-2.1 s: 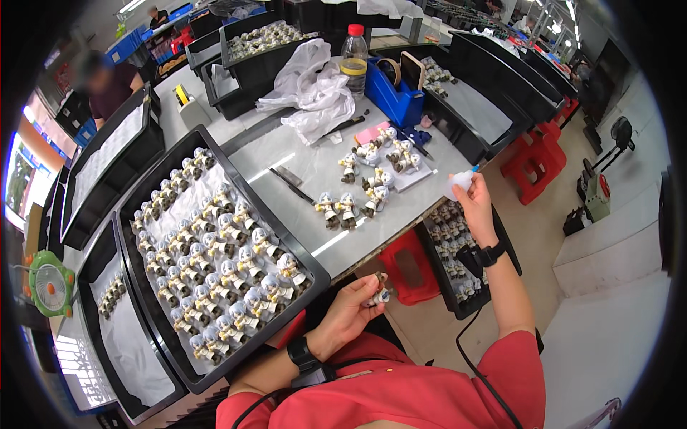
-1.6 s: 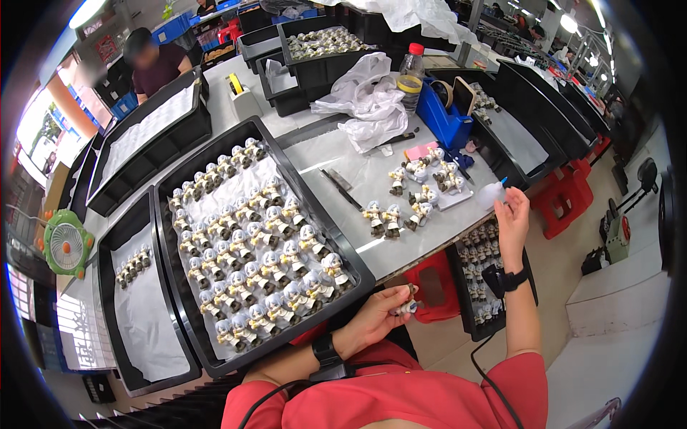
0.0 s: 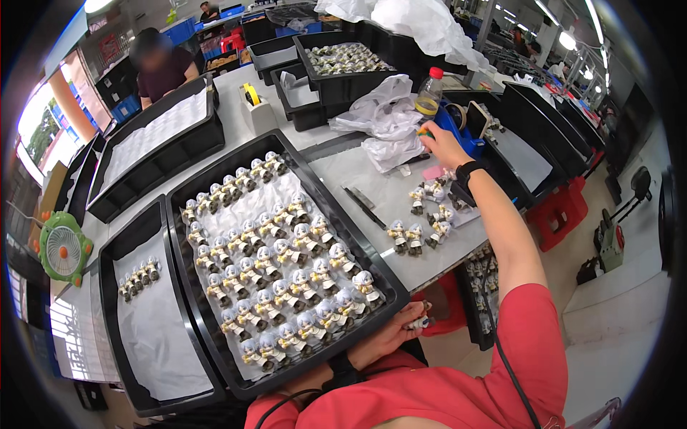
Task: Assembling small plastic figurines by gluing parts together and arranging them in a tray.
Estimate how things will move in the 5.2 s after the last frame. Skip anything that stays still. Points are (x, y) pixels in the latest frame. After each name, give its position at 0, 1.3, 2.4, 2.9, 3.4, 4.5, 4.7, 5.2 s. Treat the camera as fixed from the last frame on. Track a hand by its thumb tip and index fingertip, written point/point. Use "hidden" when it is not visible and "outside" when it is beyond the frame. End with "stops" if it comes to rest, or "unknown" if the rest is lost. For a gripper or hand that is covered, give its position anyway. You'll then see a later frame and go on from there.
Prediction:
white glue bottle with blue nozzle: (500, 213) (500, 213) (500, 213) (500, 213) (500, 213) (502, 227) (509, 256) (508, 299)
colorful lighter: (424, 131) (523, 201) (524, 197) (524, 200) (519, 209) (494, 201) stops
right hand: (421, 141)/(422, 135) (530, 188)/(527, 211) (529, 188)/(527, 203) (528, 190)/(527, 204) (518, 209)/(516, 209) (492, 233)/(495, 225) (498, 263)/(501, 251) (492, 307)/(500, 286)

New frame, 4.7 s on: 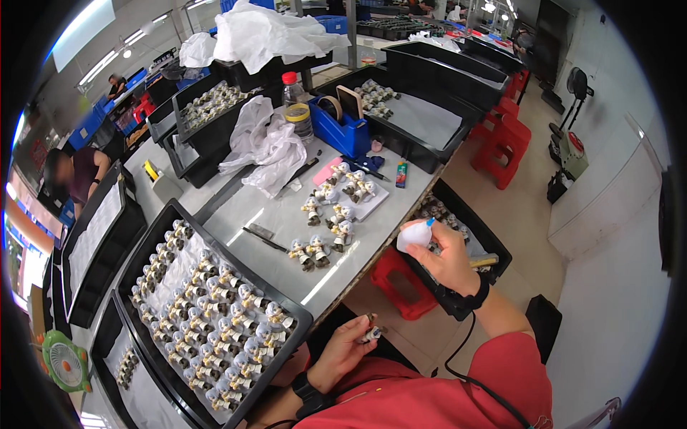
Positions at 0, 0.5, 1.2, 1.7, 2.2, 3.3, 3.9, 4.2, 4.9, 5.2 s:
white glue bottle with blue nozzle: (414, 236) (420, 288) (409, 300) (407, 302) (408, 303) (414, 246) (408, 209) (410, 187) (399, 169) (399, 169)
small brown figurine leg piece: (371, 317) (364, 321) (359, 309) (360, 306) (362, 306) (371, 316) (376, 309) (373, 313) (368, 309) (361, 305)
left hand: (362, 320)/(372, 319) (356, 322)/(366, 318) (350, 312)/(362, 307) (351, 310)/(361, 305) (353, 310)/(364, 306) (363, 318)/(375, 319) (366, 313)/(376, 309) (365, 315)/(375, 313) (359, 311)/(372, 309) (353, 310)/(367, 306)
right hand: (410, 245)/(411, 230) (415, 296)/(414, 272) (412, 308)/(411, 287) (411, 309)/(411, 287) (412, 310)/(411, 290) (416, 247)/(414, 234) (410, 208)/(410, 198) (410, 192)/(413, 183) (407, 186)/(414, 174) (387, 295)/(384, 292)

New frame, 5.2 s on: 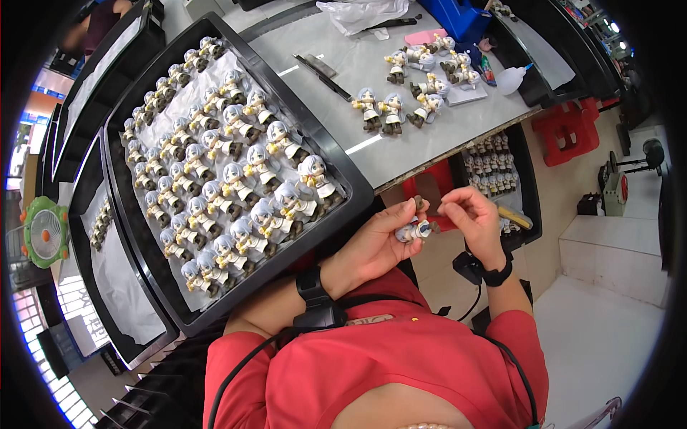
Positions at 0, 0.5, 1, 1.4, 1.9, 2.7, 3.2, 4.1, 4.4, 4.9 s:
white-haired plastic figurine: (413, 231) (421, 222) (466, 219) (464, 213) (463, 212) (460, 210) (463, 212) (463, 215) (461, 213) (466, 216)
small brown figurine leg piece: (419, 202) (417, 197) (421, 201) (425, 206) (431, 205) (433, 211) (437, 212) (437, 215) (436, 213) (439, 221)
left hand: (407, 203)/(424, 206) (404, 197)/(423, 196) (409, 203)/(424, 201) (414, 208)/(428, 204) (417, 210)/(427, 203) (423, 213)/(431, 208) (424, 212)/(428, 204) (419, 209)/(427, 211) (420, 210)/(430, 210) (428, 220)/(452, 195)
right hand: (450, 203)/(446, 198) (415, 238)/(426, 211) (461, 223)/(459, 199) (461, 225)/(469, 208) (457, 222)/(474, 192) (451, 225)/(471, 194) (455, 228)/(473, 196) (457, 229)/(470, 197) (455, 227)/(469, 192) (464, 225)/(460, 199)

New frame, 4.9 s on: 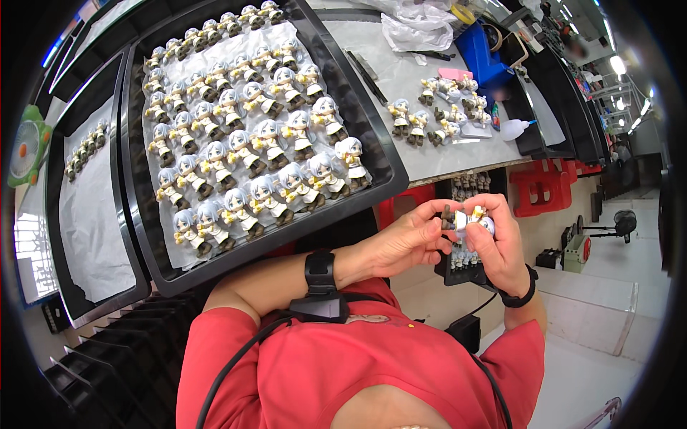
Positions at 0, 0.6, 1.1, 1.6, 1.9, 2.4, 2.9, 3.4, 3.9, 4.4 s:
white-haired plastic figurine: (470, 221) (475, 228) (455, 195) (150, 84) (123, 68) (119, 91) (131, 93) (127, 97) (123, 105) (65, 98)
small brown figurine leg piece: (447, 222) (454, 235) (416, 222) (162, 101) (140, 92) (149, 111) (157, 117) (156, 119) (156, 128) (94, 116)
left hand: (440, 218)/(455, 206) (448, 229)/(468, 205) (407, 221)/(397, 172) (161, 126)/(167, 75) (128, 103)/(142, 77) (125, 110)/(140, 97) (125, 111)/(140, 98) (120, 111)/(132, 101) (125, 105)/(151, 88) (80, 94)/(79, 89)
right hand: (470, 226)/(469, 206) (477, 235)/(474, 214) (459, 205)/(451, 171) (216, 81)/(194, 40) (157, 69)/(150, 46) (146, 129)/(122, 71) (161, 123)/(134, 68) (162, 130)/(135, 73) (149, 142)/(115, 65) (162, 54)/(165, 10)

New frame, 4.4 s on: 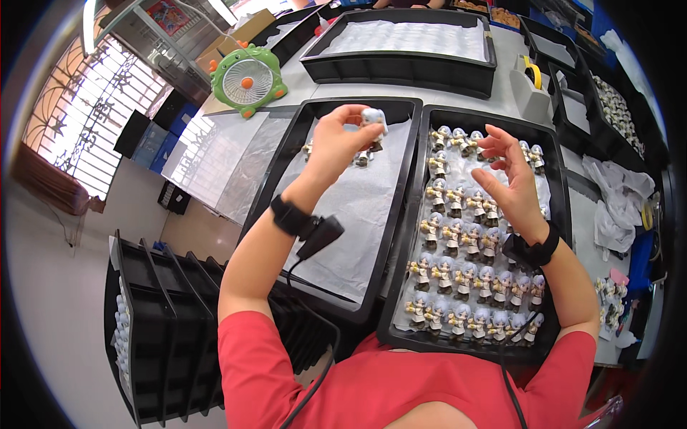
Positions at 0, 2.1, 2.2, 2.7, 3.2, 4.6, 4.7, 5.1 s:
white-haired plastic figurine: (374, 127) (375, 157) stops
small brown figurine leg piece: (375, 147) (374, 167) stops
white-haired plastic figurine: (438, 164) (438, 195) (437, 196) (438, 192) stops
left hand: (380, 127)/(373, 115) (430, 204)/(430, 169) (429, 207)/(428, 172) (431, 207)/(426, 173) (433, 209)/(429, 176) (421, 192)/(433, 178) (421, 193)/(432, 177) (416, 183)/(430, 175)
right hand: (478, 175)/(488, 130) (452, 221)/(464, 196) (453, 220)/(463, 197) (461, 215)/(465, 193) (469, 208)/(465, 191) (467, 203)/(464, 195) (466, 200)/(460, 192) (466, 198)/(453, 201)

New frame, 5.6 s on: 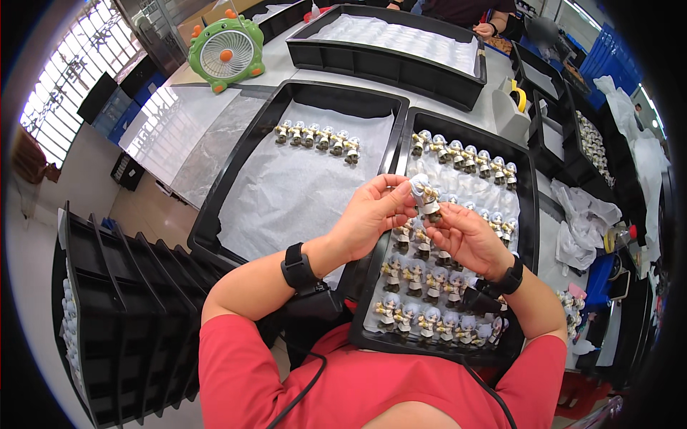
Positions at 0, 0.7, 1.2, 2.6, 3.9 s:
white-haired plastic figurine: (425, 196) (426, 199) (425, 197) (406, 161) (372, 155)
left hand: (405, 182)/(410, 185) (406, 184)/(409, 186) (405, 183)/(414, 179) (401, 157)/(403, 151) (360, 171)/(363, 134)
right hand: (448, 205)/(430, 208) (446, 207)/(432, 213) (444, 206)/(432, 206) (443, 217)/(447, 198) (460, 180)/(458, 177)

